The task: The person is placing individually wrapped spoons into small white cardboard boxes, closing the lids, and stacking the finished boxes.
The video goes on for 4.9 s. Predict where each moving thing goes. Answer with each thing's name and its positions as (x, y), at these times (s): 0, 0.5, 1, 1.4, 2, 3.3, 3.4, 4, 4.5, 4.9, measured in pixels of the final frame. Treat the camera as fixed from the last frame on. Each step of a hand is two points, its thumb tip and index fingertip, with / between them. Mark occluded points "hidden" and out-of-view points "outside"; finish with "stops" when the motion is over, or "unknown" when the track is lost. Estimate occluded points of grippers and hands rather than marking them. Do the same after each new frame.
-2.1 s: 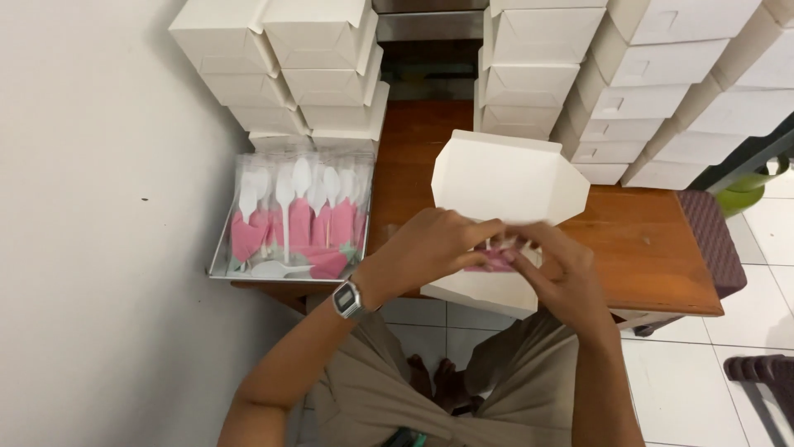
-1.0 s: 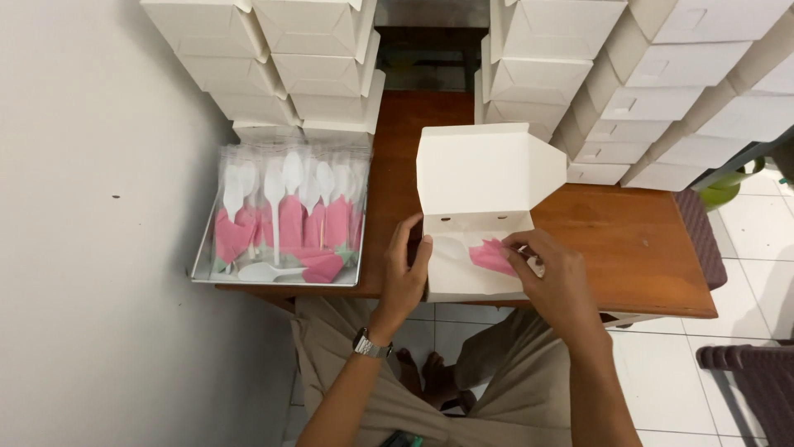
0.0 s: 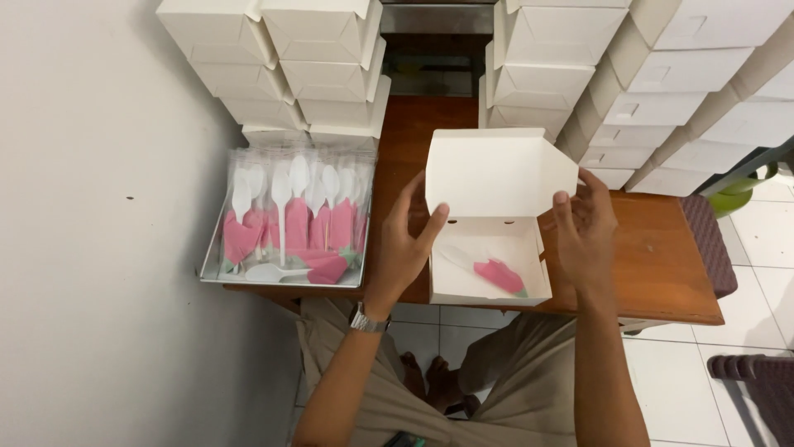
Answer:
small white cardboard box: (490, 223) (487, 256) (487, 258) (481, 224) (479, 209) (476, 204) (476, 206) (482, 208) (510, 249) (500, 230)
wrapped white spoon with pink napkin: (488, 271) (488, 271) (488, 271) (480, 240) (480, 227) hidden hidden hidden hidden hidden
left hand: (446, 208)/(423, 175) (423, 233)/(428, 211) (432, 264)/(430, 236) (429, 219)/(426, 200) (430, 212)/(424, 190) (460, 242)/(426, 181) (448, 232)/(435, 187) (459, 238)/(430, 197) (504, 273)/(476, 218) (497, 262)/(462, 195)
right hand: (563, 192)/(574, 177) (558, 251)/(554, 216) (546, 269)/(537, 237) (535, 231)/(533, 202) (529, 218)/(539, 188) (502, 242)/(520, 196) (508, 239)/(520, 202) (531, 225)/(529, 211) (535, 249)/(550, 197) (506, 259)/(532, 221)

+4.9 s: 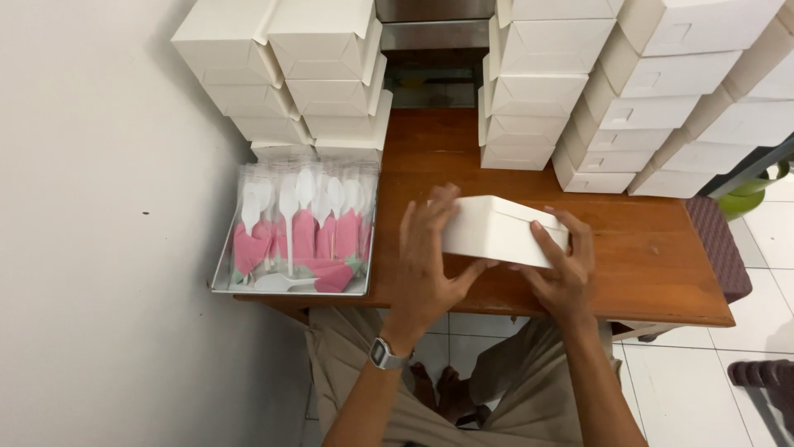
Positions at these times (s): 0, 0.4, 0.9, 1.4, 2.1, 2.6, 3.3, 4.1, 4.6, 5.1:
small white cardboard box: (501, 231) (505, 220) (510, 218) (497, 214) (507, 219) (499, 221) (522, 235) (508, 195) (478, 211) (447, 208)
left hand: (499, 262)/(462, 197) (488, 254)/(452, 190) (474, 249)/(459, 199) (482, 284)/(442, 200) (494, 283)/(475, 201) (488, 284)/(475, 218) (490, 277)/(435, 210) (456, 205)/(446, 162) (484, 227)/(408, 183) (481, 252)/(472, 218)
right hand: (509, 260)/(533, 222) (529, 262)/(594, 202) (544, 246)/(550, 218) (541, 257)/(520, 242) (530, 268)/(525, 246) (562, 274)/(535, 227) (549, 272)/(557, 218) (570, 234)/(550, 203) (510, 247)/(528, 192) (493, 256)/(491, 226)

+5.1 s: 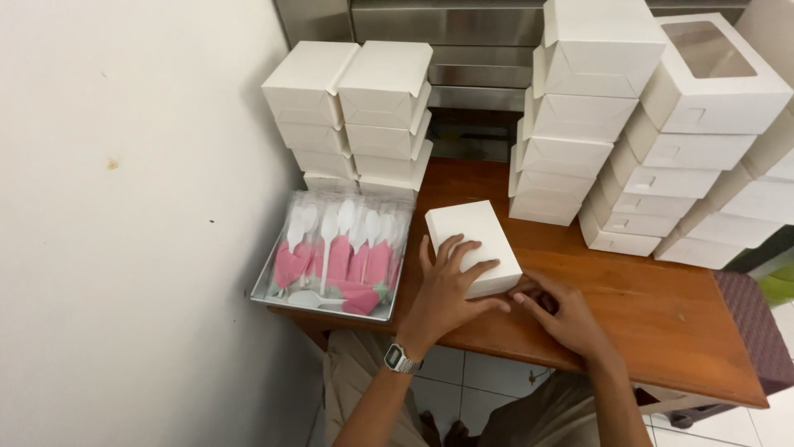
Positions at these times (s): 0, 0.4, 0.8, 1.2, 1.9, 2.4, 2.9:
small white cardboard box: (473, 247) (462, 208) (472, 177) stops
left hand: (501, 292)/(495, 260) (461, 242)/(478, 222) (465, 210)/(484, 183) (474, 208)/(493, 185) (487, 244)/(487, 221) (332, 113)/(314, 91) (410, 128)/(380, 86)
right hand: (512, 299)/(513, 271) (514, 293)/(514, 271) (514, 288)/(508, 279) (514, 290)/(508, 281) (519, 292)/(512, 284) (522, 292)/(515, 286) (526, 291)/(518, 286)

